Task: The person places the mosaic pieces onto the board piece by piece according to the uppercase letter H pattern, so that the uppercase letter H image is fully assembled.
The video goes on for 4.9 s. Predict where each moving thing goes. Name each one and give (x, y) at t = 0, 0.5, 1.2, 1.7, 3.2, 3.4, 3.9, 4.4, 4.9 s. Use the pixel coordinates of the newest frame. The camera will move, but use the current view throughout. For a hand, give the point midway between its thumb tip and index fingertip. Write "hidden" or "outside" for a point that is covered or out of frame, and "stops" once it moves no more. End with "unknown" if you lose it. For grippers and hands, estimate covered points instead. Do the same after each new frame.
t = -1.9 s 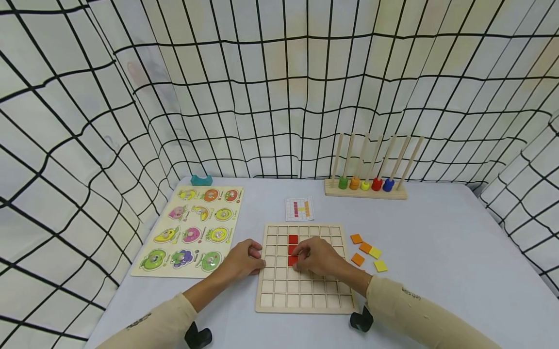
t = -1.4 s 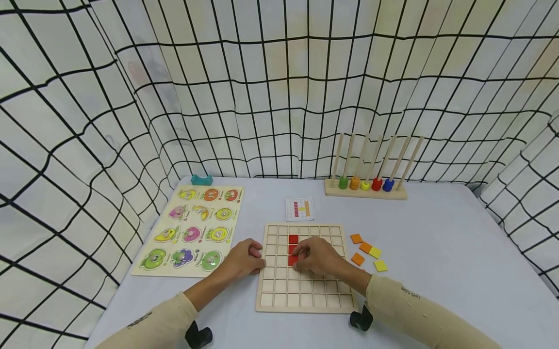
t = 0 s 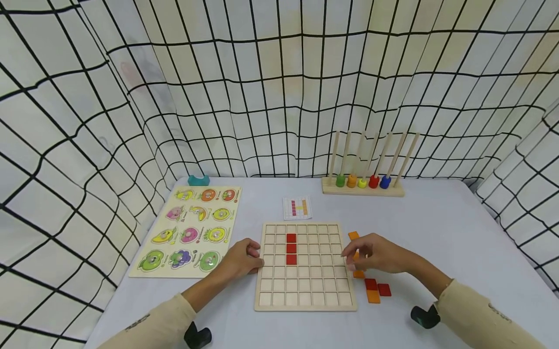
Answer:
red square tile: (384, 290) (384, 290) (384, 289) (385, 289) (355, 274) (347, 273) (336, 270) (328, 267) (318, 265)
right hand: (334, 261) (359, 273) (364, 285) (367, 288) (340, 277) (333, 274) (323, 271) (314, 267) (306, 266)

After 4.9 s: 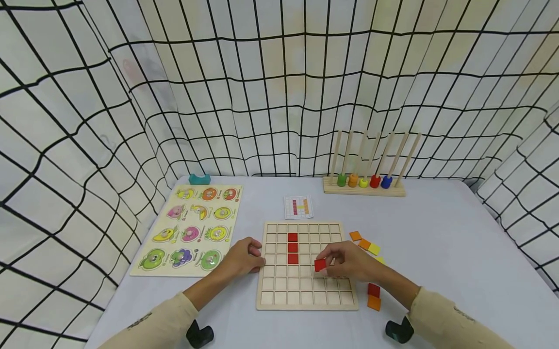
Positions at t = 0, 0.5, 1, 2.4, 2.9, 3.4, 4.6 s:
red square tile: (320, 265) (310, 267) (301, 270) (293, 270) stops
right hand: (307, 265) (299, 267) (291, 270) (283, 271) (283, 270) (291, 260) (357, 281)

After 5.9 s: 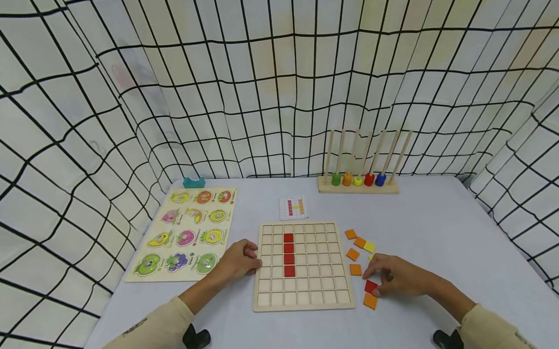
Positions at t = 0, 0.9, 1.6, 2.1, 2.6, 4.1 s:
red square tile: (371, 287) (370, 279) (353, 275) (341, 273) (327, 275) (294, 283)
right hand: (356, 284) (354, 282) (338, 278) (326, 275) (314, 272) (281, 282)

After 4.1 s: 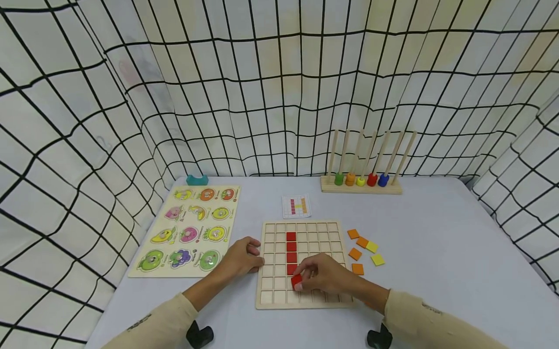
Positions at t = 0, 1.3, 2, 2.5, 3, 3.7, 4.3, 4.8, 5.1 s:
right hand: (284, 280) (283, 283) (284, 283) (305, 268) (340, 259) (365, 258) (364, 259) stops

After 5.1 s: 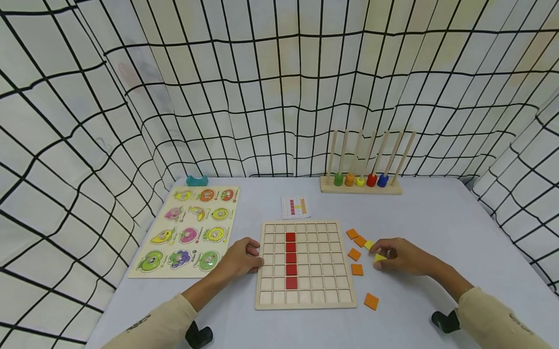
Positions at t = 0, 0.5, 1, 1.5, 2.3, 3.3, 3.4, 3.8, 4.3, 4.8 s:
yellow square tile: (379, 258) (372, 255) (356, 256) (342, 255) (325, 250) (312, 255) (310, 256) (305, 257) stops
right hand: (360, 259) (352, 259) (340, 259) (329, 255) (312, 251) (300, 256) (299, 256) (294, 257) stops

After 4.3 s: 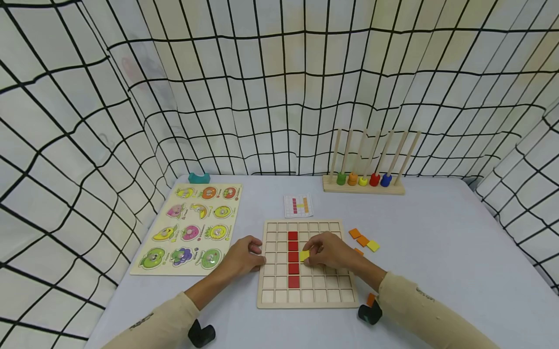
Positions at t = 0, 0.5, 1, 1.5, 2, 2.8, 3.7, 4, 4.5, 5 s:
right hand: (293, 255) (293, 256) (293, 257) (298, 251) (328, 246) (359, 242) (359, 244) (359, 245) (358, 243) (349, 245)

